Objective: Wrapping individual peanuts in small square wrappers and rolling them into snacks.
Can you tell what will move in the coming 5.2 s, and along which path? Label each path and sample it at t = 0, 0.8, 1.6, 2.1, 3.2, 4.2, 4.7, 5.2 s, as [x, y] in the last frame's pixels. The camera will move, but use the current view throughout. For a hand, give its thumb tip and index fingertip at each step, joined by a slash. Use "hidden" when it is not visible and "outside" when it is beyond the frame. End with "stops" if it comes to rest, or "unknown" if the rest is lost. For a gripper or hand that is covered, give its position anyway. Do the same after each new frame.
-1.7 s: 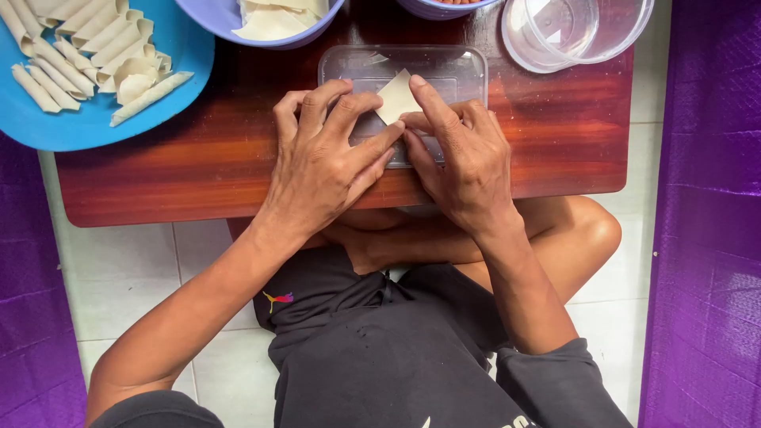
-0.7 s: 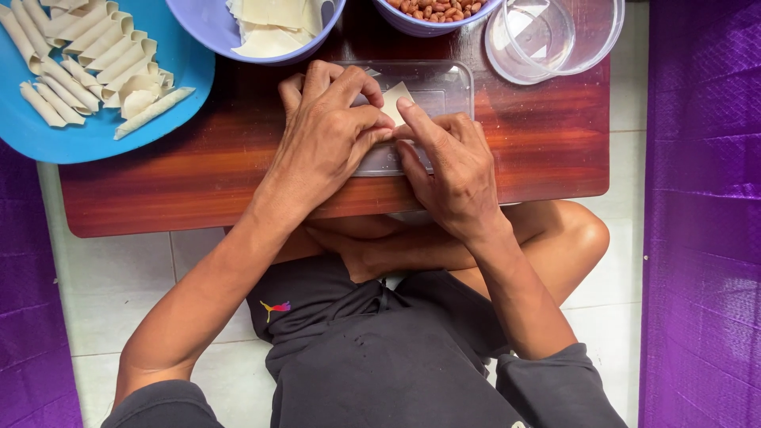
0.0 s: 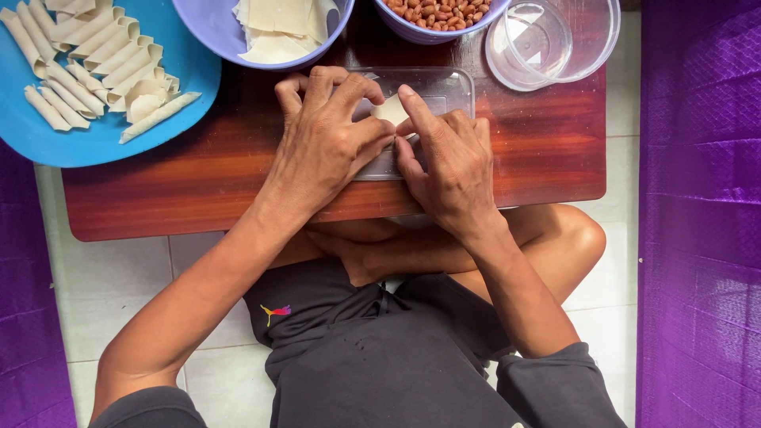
small square wrapper rolled into a snack: [391, 113] [403, 112] [407, 108] [406, 107] [404, 102] [402, 96] [390, 128] [383, 128]
left hand: [393, 135]/[383, 132] [395, 125]/[387, 121] [396, 117]/[390, 115] [399, 121]/[389, 119] [397, 116]/[387, 110] [384, 131]/[386, 121] [398, 140]/[410, 151] [388, 120]/[390, 152]
right hand: [404, 135]/[405, 91] [404, 134]/[409, 81] [411, 127]/[418, 77] [413, 123]/[420, 71] [407, 116]/[420, 62] [409, 101]/[441, 42] [404, 136]/[439, 98] [416, 137]/[452, 86]

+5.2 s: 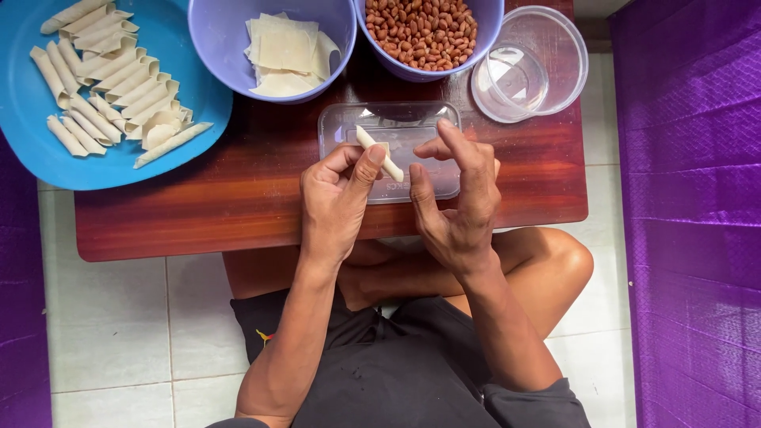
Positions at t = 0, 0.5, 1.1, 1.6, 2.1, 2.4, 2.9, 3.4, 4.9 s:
small square wrapper rolled into a snack: [379, 153] [392, 142] [466, 126] [468, 122] [469, 128] [470, 130] [471, 133] [468, 134] outside
left hand: [383, 146]/[386, 174] [398, 132]/[399, 164] [472, 121]/[463, 151] [473, 120]/[474, 143] [471, 119]/[468, 150] [471, 122]/[468, 151] [474, 124]/[469, 153] [479, 128]/[472, 156] outside
right hand: [410, 161]/[441, 115] [420, 157]/[428, 120] [565, 72]/[524, 85] [602, 72]/[525, 81] [530, 148]/[486, 123] [507, 149]/[478, 128] [523, 165]/[485, 138] [509, 163]/[508, 119] [7, 108]/outside

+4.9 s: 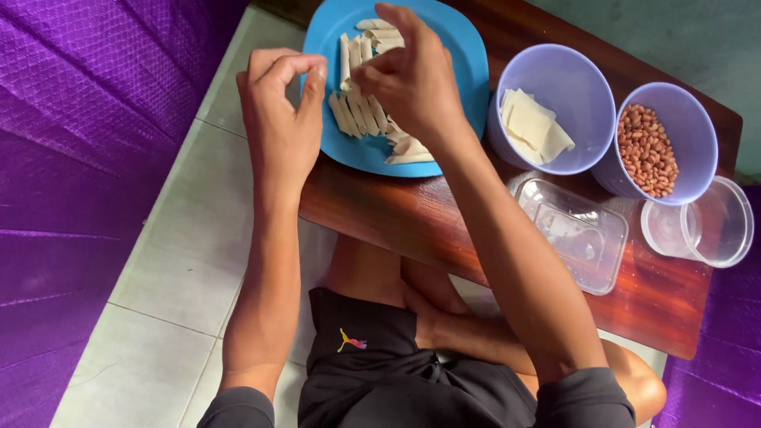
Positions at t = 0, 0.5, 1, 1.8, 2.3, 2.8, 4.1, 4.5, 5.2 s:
small square wrapper rolled into a snack: [346, 63] [340, 71] [335, 78] stops
small square wrapper: hidden hidden hidden hidden [529, 149] [643, 222] [588, 268] [589, 269] [595, 268]
left hand: [323, 77]/[326, 67] [324, 76]/[327, 73] [334, 77]/[332, 76] [523, 142]/[536, 132] [504, 145]/[512, 143] [620, 207]/[634, 208] [566, 277]/[571, 260] [563, 267]/[569, 261] [575, 311]/[593, 268]
right hand: [362, 77]/[380, 14] [343, 58]/[337, 2] [368, 34]/outside [653, 145]/[629, 161] [637, 215]/[626, 205] [643, 254]/[671, 234] [581, 279]/[612, 259] [582, 286]/[607, 270] [619, 298]/[638, 278]

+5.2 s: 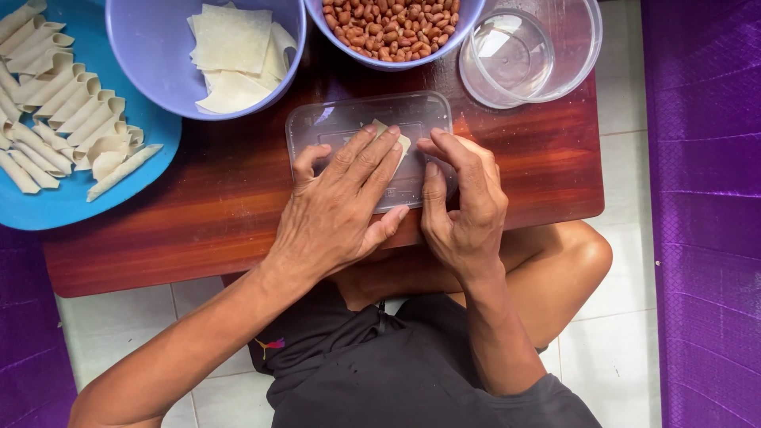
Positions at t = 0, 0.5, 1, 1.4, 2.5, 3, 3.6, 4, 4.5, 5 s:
small square wrapper: [390, 145] [383, 147] [387, 149] [379, 153] [382, 159] [390, 154] [388, 148] [393, 153] [390, 145] [382, 156]
left hand: [407, 203]/[400, 142] [411, 197]/[403, 141] [402, 194]/[397, 137] [379, 207]/[370, 164] [379, 212]/[373, 149] [392, 196]/[383, 136] [388, 175]/[387, 157] [398, 184]/[396, 130] [410, 216]/[375, 144] [391, 186]/[397, 119]
right hand: [434, 163]/[431, 129] [427, 160]/[423, 135] [418, 162]/[414, 134] [415, 168]/[411, 133] [400, 184]/[411, 142] [417, 180]/[435, 132] [418, 180]/[430, 135] [419, 182]/[430, 137] stops

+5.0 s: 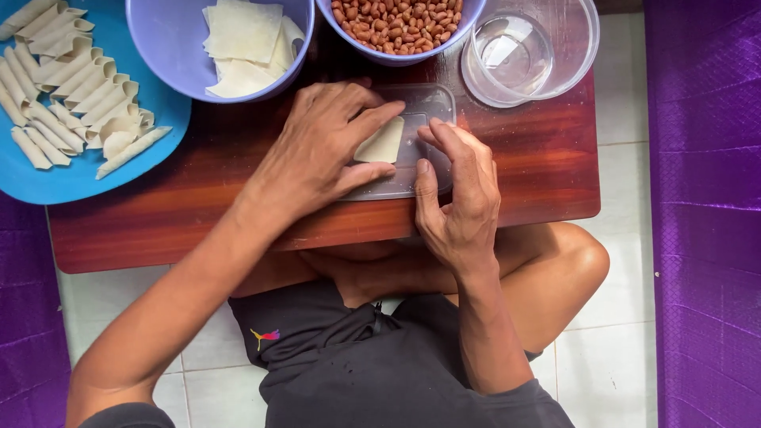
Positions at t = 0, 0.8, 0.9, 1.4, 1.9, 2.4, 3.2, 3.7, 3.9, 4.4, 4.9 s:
small square wrapper: [382, 140] [380, 142] [380, 144] [383, 144] [376, 146] [372, 146] [373, 144] [368, 146] [374, 143] stops
left hand: [390, 172]/[398, 106] [396, 200]/[404, 135] [396, 199]/[405, 133] [395, 205]/[394, 126] [375, 198]/[368, 117] [363, 195]/[362, 126] [363, 193]/[360, 123] [364, 172]/[358, 105] [363, 160]/[362, 105] [351, 112]/[357, 75] outside/[361, 26]
right hand: [422, 167]/[432, 123] [421, 169]/[430, 127] [421, 167]/[430, 126] [425, 167]/[434, 125] [417, 171]/[426, 130] [364, 202]/[397, 130] [372, 195]/[407, 131] [387, 182]/[413, 141] [380, 190]/[401, 142] [416, 163]/[428, 114] [361, 7]/[384, 3]

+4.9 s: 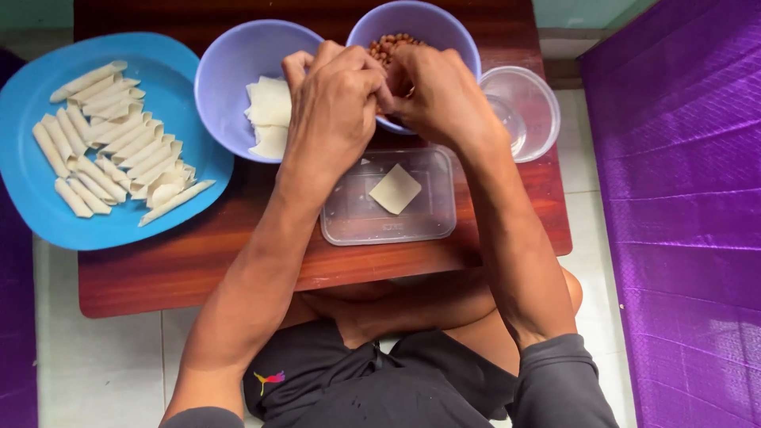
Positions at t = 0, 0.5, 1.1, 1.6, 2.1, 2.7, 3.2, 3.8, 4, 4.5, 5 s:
single reddish peanut: hidden hidden [423, 102] [399, 202] [383, 208] hidden hidden hidden hidden hidden hidden
left hand: [381, 84]/[385, 109] [370, 87]/[387, 103] [366, 82]/[395, 80] [382, 216]/[391, 194] [385, 223]/[392, 200] [386, 219]/[391, 208] [385, 215]/[388, 206] [391, 203]/[383, 201] [393, 202]/[385, 201] [388, 203]/[383, 201] [395, 193]/[387, 191]
right hand: [383, 96]/[400, 93] [418, 85]/[407, 82] [431, 107]/[444, 88] [408, 218]/[410, 193] [398, 217]/[403, 186] [399, 220]/[408, 179] [398, 213]/[411, 171] [401, 220]/[408, 182] [399, 216]/[401, 180] [400, 210]/[402, 174] [401, 210]/[404, 173]

